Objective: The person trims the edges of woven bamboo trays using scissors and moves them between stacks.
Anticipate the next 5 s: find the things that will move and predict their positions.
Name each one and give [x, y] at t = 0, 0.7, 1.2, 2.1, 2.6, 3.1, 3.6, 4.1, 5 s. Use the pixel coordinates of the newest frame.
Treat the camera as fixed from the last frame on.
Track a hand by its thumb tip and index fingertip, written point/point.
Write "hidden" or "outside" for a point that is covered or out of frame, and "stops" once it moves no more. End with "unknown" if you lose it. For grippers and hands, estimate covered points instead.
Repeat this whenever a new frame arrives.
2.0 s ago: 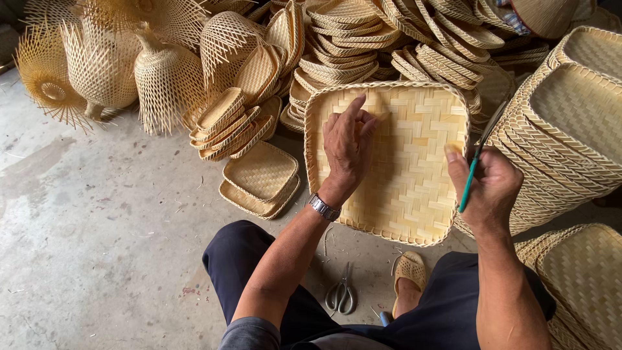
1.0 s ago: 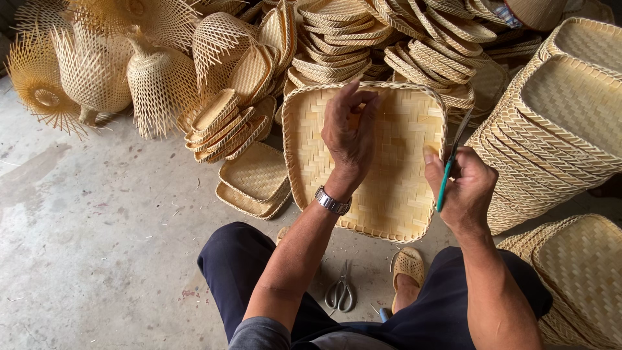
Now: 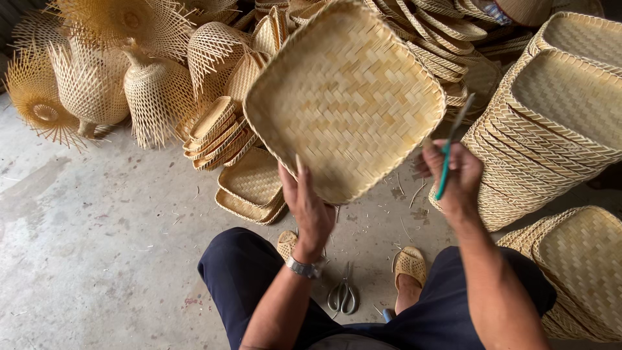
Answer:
large square woven bamboo tray: [345, 101] [331, 87] [331, 84] [325, 81] [354, 87] [354, 89] [357, 89] [360, 90] [386, 107]
green-handled scissors: [449, 148] [472, 78] [468, 81] [453, 114] [371, 122] [369, 121] [370, 122] [371, 119] [499, 84]
left hand: [303, 167]/[293, 143] [286, 151]/[262, 121] [286, 143]/[264, 109] [271, 143]/[258, 120] [282, 150]/[284, 126] [279, 148]/[284, 126] [281, 150]/[285, 125] [280, 150]/[285, 126] [323, 148]/[283, 122]
right hand: [432, 148]/[430, 162] [496, 88]/[515, 84] [508, 80]/[516, 87] [439, 140]/[480, 132] [379, 136]/[406, 125] [374, 141]/[407, 130] [381, 136]/[407, 131] [381, 139]/[404, 128] [465, 104]/[481, 107]

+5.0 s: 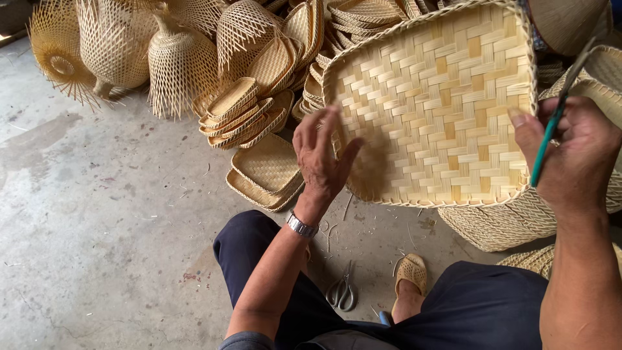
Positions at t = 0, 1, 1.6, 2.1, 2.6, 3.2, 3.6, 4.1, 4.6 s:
large square woven bamboo tray: [434, 109] [429, 118] [428, 121] [448, 125] [500, 88] [497, 76] [487, 84] [472, 87] [475, 89]
green-handled scissors: [562, 102] [541, 119] [539, 127] [568, 129] [620, 146] [610, 131] [585, 137] [552, 139] [560, 140]
left hand: [364, 140]/[333, 106] [382, 139]/[371, 107] [380, 124]/[375, 103] [317, 109]/[312, 97] [355, 144]/[371, 135] [365, 128]/[361, 107] [434, 173]/[435, 143] [458, 186]/[472, 137] [451, 171]/[459, 131]
right hand: [521, 117]/[535, 123] [506, 131]/[526, 137] [507, 129]/[525, 143] [535, 133]/[545, 146] [588, 135]/[592, 133] [563, 132]/[573, 152] [549, 135]/[558, 148] [525, 136]/[535, 144] [532, 138]/[541, 147]

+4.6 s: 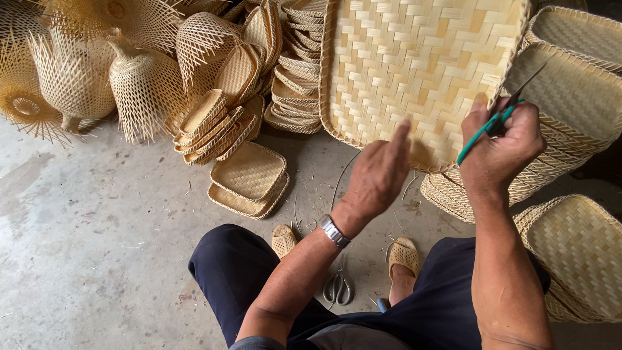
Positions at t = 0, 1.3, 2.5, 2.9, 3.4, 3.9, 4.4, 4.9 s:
large square woven bamboo tray: [420, 70] [433, 63] [413, 69] [406, 72] [399, 71] [451, 65] [442, 67] [443, 70]
green-handled scissors: [506, 107] [554, 117] [522, 148] [505, 155] [497, 155] [561, 153] [553, 155] [548, 159]
left hand: [411, 154]/[406, 116] [358, 132]/[354, 109] [409, 164]/[386, 120] [409, 165]/[383, 121] [400, 161]/[381, 126] [335, 141]/[321, 126] [371, 152]/[365, 130] [363, 150]/[363, 132]
right hand: [481, 110]/[491, 117] [522, 114]/[516, 119] [493, 130]/[501, 139] [479, 135]/[494, 140] [472, 136]/[484, 141] [531, 130]/[538, 126] [521, 131]/[533, 122] [516, 137]/[534, 122]

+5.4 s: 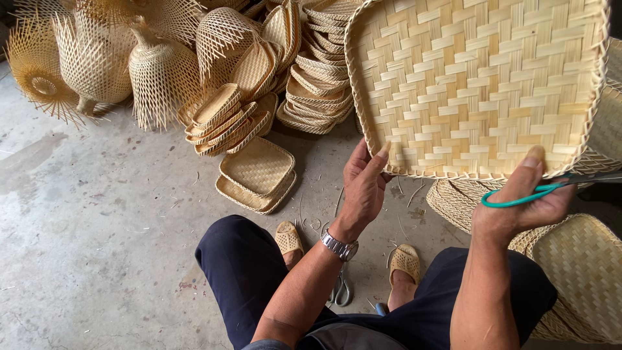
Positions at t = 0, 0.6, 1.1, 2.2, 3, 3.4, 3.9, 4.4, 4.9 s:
large square woven bamboo tray: [476, 80] [469, 95] [436, 128] [460, 73] [459, 76] [455, 74] [435, 82] [428, 90] [468, 90]
green-handled scissors: [564, 182] [554, 183] [526, 200] [575, 177] [568, 176] [564, 175] [550, 177] [515, 187] [545, 189]
left hand: [385, 154]/[384, 131] [363, 133]/[361, 118] [358, 108]/[361, 101] [356, 144]/[368, 130] [339, 138]/[359, 138] [364, 148]/[345, 119] [366, 148]/[349, 121] [364, 150]/[357, 128] [367, 151]/[355, 129]
right hand: [532, 158]/[542, 149] [521, 177]/[524, 186] [501, 185]/[506, 197] [559, 153]/[547, 155] [549, 155]/[548, 156] [542, 160]/[544, 158] [514, 171]/[528, 170] [499, 159]/[514, 169] [540, 166]/[556, 177]

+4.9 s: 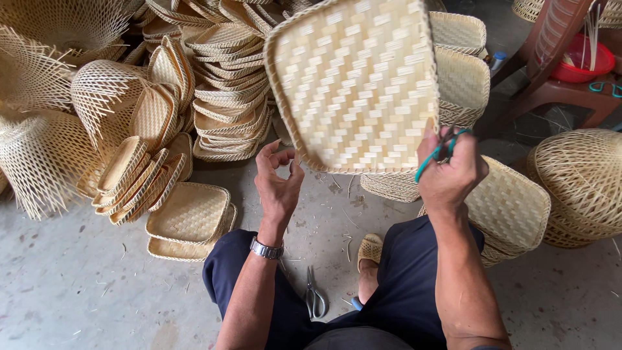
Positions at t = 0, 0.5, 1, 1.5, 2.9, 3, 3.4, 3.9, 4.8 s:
large square woven bamboo tray: [356, 86] [387, 76] [359, 85] [355, 86] [336, 81] [330, 83] [333, 84] [336, 87] [328, 92]
green-handled scissors: [442, 148] [483, 131] [456, 138] [449, 140] [460, 110] [446, 117] [378, 102] [372, 107] [368, 105]
left hand: [296, 163]/[277, 147] [302, 162]/[281, 137] [342, 166]/[341, 131] [341, 168]/[337, 140] [246, 138]/[265, 127] [245, 143]/[262, 127] [253, 148]/[266, 130] [260, 152]/[268, 134] [250, 154]/[265, 140]
right hand: [432, 131]/[445, 135] [462, 128]/[469, 129] [433, 134]/[444, 137] [426, 131]/[440, 139] [424, 130]/[445, 123] [419, 131]/[446, 124] [394, 115]/[403, 116] [377, 116]/[393, 122] [378, 121]/[400, 121]

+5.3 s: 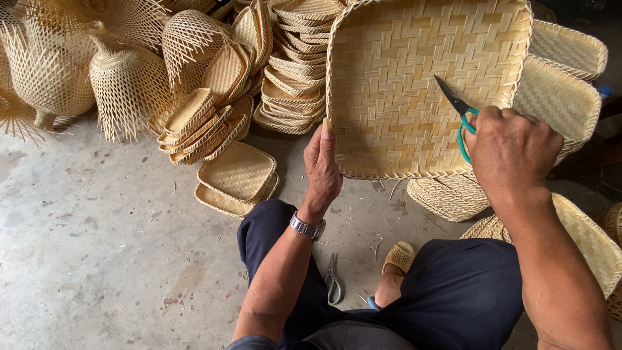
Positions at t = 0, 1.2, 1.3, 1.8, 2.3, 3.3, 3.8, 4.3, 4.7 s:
large square woven bamboo tray: [424, 86] [423, 70] [420, 70] [413, 68] [424, 69] [405, 86] [422, 78] [420, 74] [428, 77]
green-handled scissors: [463, 109] [414, 158] [413, 160] [420, 159] [419, 171] [412, 163] [406, 152] [411, 159] [407, 157]
left hand: [327, 131]/[344, 123] [319, 106]/[333, 100] [317, 107]/[332, 101] [311, 109]/[327, 101] [318, 112]/[336, 102] [316, 103]/[329, 103] [317, 108]/[328, 105] [315, 102]/[332, 99] [319, 105]/[335, 97]
right hand: [466, 126]/[489, 135] [449, 153]/[455, 163] [447, 155]/[455, 167] [433, 176]/[452, 160] [438, 185]/[459, 180] [441, 160]/[449, 168] [421, 162]/[439, 156] [441, 158]/[446, 160] [429, 159]/[442, 158]

